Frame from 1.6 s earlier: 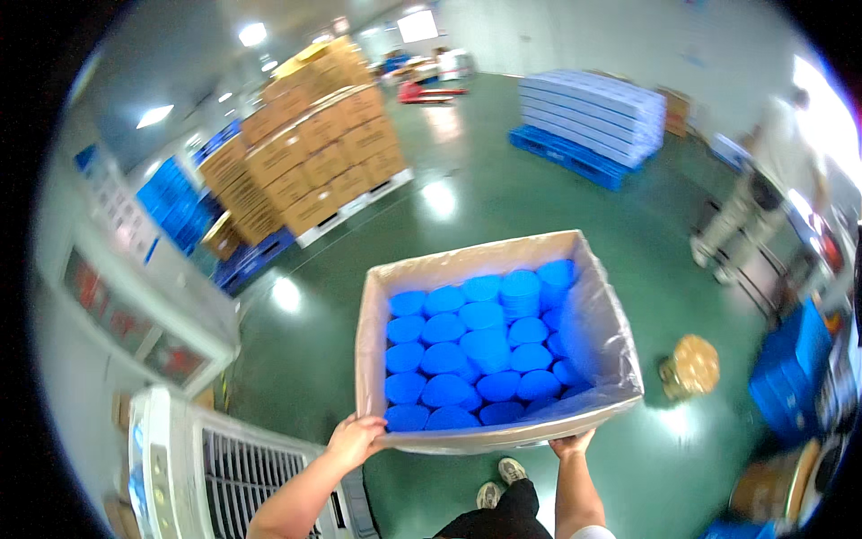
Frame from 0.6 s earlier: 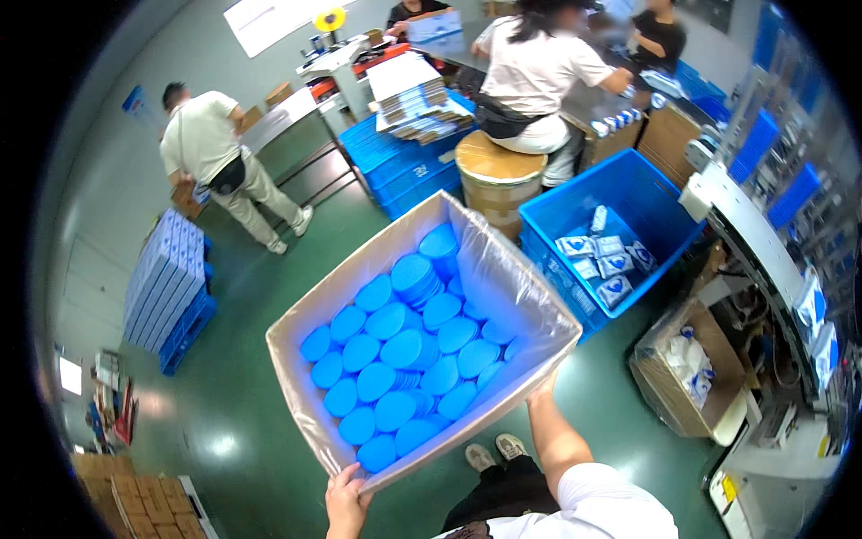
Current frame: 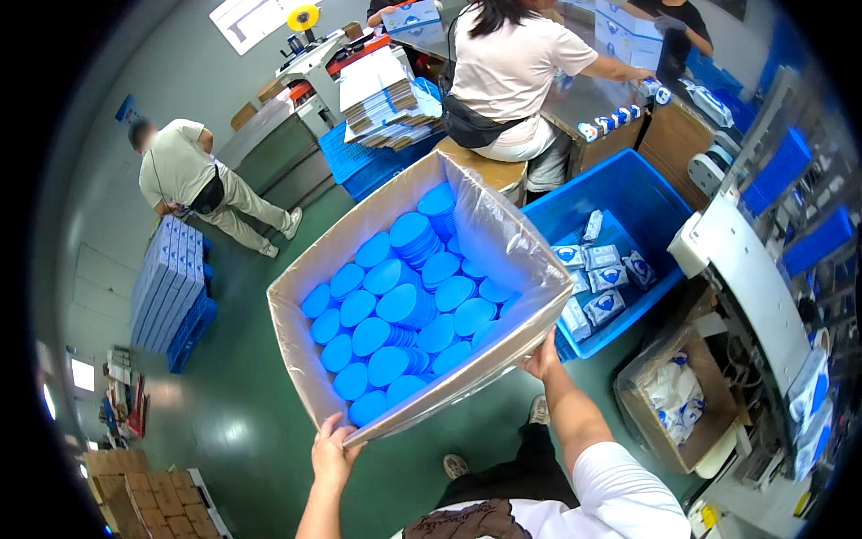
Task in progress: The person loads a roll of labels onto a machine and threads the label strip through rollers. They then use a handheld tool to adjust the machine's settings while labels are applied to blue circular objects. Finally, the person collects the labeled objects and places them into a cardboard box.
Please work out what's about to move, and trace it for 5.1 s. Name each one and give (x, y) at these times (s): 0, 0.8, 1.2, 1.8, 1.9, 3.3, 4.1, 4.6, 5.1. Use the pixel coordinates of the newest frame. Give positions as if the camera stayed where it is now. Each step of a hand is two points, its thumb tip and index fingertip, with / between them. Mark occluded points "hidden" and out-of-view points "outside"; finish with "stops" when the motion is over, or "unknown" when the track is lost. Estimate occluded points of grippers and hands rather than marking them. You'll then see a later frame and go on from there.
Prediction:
plastic-lined cardboard box of blue lids: (418, 303) (556, 101) stops
stack of blue lids: hidden (443, 260) (544, 231) (719, 189) (727, 206) (757, 98) stops
stack of blue lids: hidden hidden hidden hidden hidden hidden (711, 152) (804, 90) hidden
left hand: (363, 445)/(354, 432) (421, 256)/(436, 254) (449, 251)/(438, 250) (634, 172)/(639, 184) (591, 155)/(597, 159) (437, 206)/(444, 208) (644, 149)/(653, 161) (463, 170)/(470, 169) (466, 163)/(471, 165)
right hand: (554, 322)/(525, 332) (628, 300)/(626, 302) (614, 260)/(613, 247) (727, 213)/(716, 166) (735, 227)/(728, 182) (735, 112)/(753, 90) (725, 192)/(709, 143) unknown

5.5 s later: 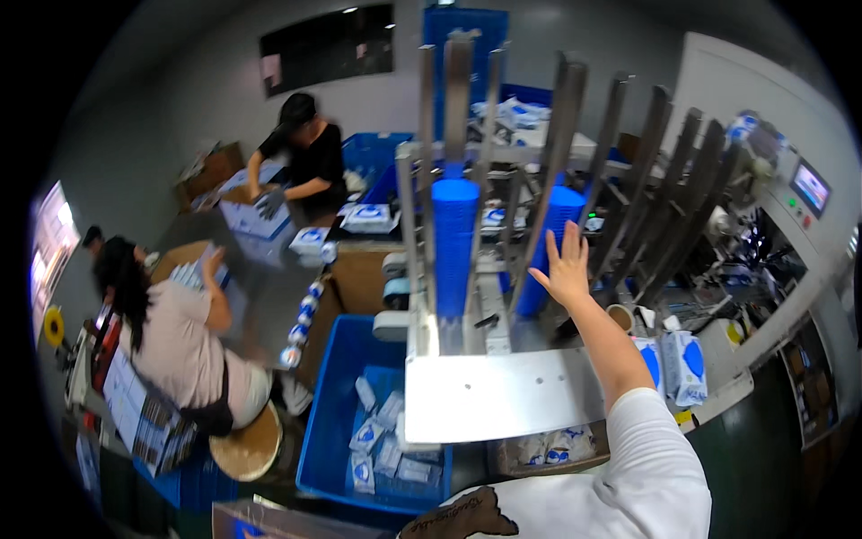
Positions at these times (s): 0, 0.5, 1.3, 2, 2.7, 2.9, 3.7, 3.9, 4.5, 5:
stack of blue lids: hidden outside (470, 362) (451, 23) (463, 175) stops
stack of blue lids: hidden hidden hidden hidden hidden hidden (480, 383) (484, 373) (589, 29) (578, 194)
left hand: (242, 537)/(244, 527) outside outside outside unknown
right hand: (535, 271)/(552, 228) (443, 410)/(415, 386) (491, 378)/(460, 323) (474, 46)/outside (442, 347)/(444, 301) (385, 420)/(379, 369) (492, 420)/(486, 351) (496, 395)/(483, 403) (584, 55)/outside (553, 200)/(574, 144)

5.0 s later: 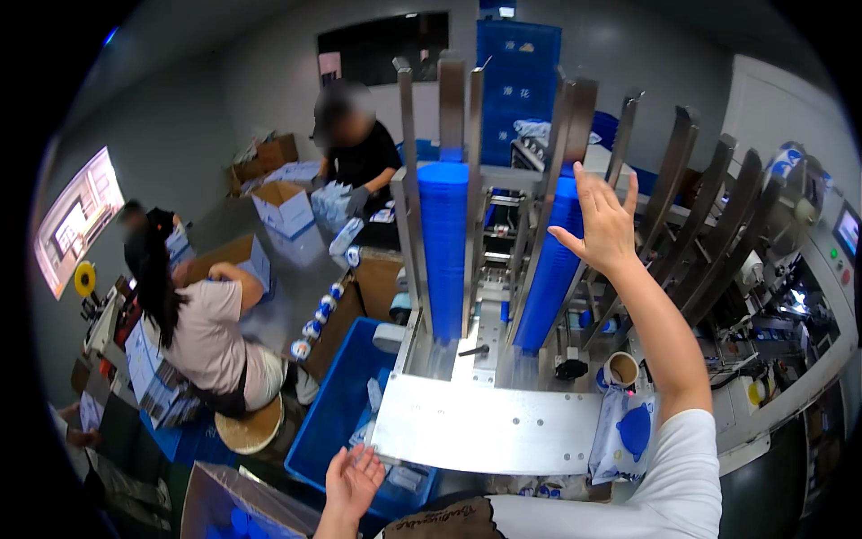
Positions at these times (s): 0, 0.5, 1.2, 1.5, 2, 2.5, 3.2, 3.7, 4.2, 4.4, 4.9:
stack of blue lids: hidden outside (228, 538) (223, 524) (344, 522) (422, 46) (432, 171) hidden hidden hidden hidden
left hand: (341, 449)/(361, 449) (245, 506)/(252, 496) (221, 535)/(241, 538) (222, 523)/(227, 515) (316, 484)/(370, 485) (306, 489)/(328, 482) outside outside outside outside outside
right hand: (554, 229)/(581, 167) (517, 362)/(527, 335) (392, 462)/(378, 448) (376, 483)/(359, 464) (381, 513)/(313, 498) (457, 66)/(418, 13) (369, 409)/(347, 366) outside outside outside outside

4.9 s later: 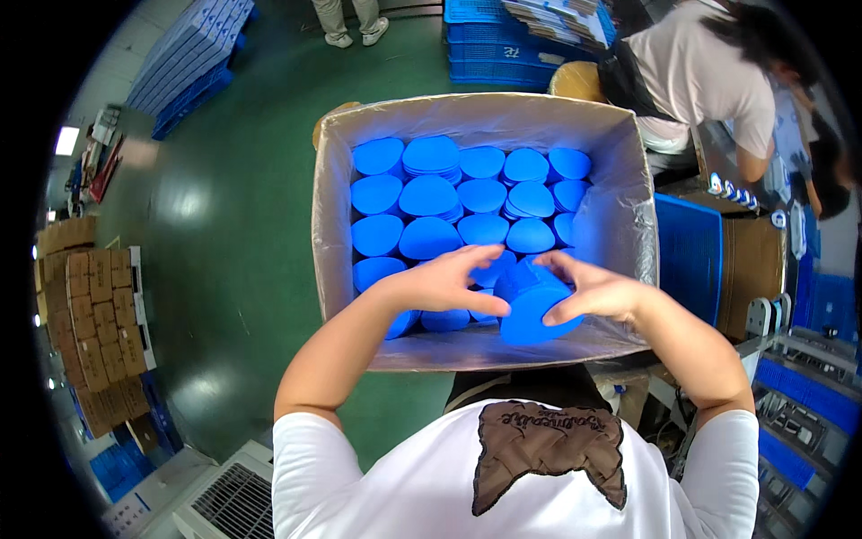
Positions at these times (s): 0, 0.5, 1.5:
stack of blue lids: (536, 303) (617, 283) (711, 405)
left hand: (500, 311)/(502, 255) (575, 223)/(580, 267) (388, 283)/(438, 270)
right hand: (549, 324)/(536, 267) (601, 315)/(618, 251) (696, 425)/(719, 395)

